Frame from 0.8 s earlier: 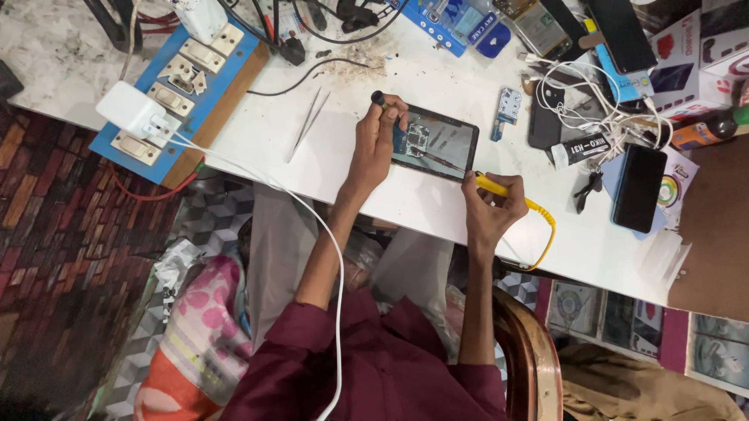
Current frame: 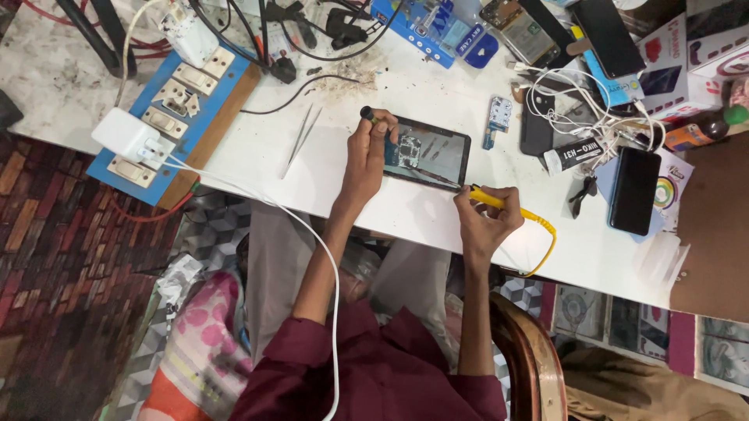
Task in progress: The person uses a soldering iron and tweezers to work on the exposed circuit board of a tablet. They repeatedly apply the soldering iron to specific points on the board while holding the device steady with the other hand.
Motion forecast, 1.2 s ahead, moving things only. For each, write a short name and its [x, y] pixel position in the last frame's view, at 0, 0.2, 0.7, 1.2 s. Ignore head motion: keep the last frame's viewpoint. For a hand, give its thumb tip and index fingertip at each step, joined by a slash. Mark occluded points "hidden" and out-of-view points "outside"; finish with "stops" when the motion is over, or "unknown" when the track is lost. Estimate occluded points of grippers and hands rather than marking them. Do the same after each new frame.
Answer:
yellow soldering iron: [482, 196] [483, 197] [492, 194] [501, 189]
right hand: [466, 188]/[484, 197] [468, 188]/[486, 200] [486, 182]/[494, 191] [508, 183]/[524, 176]

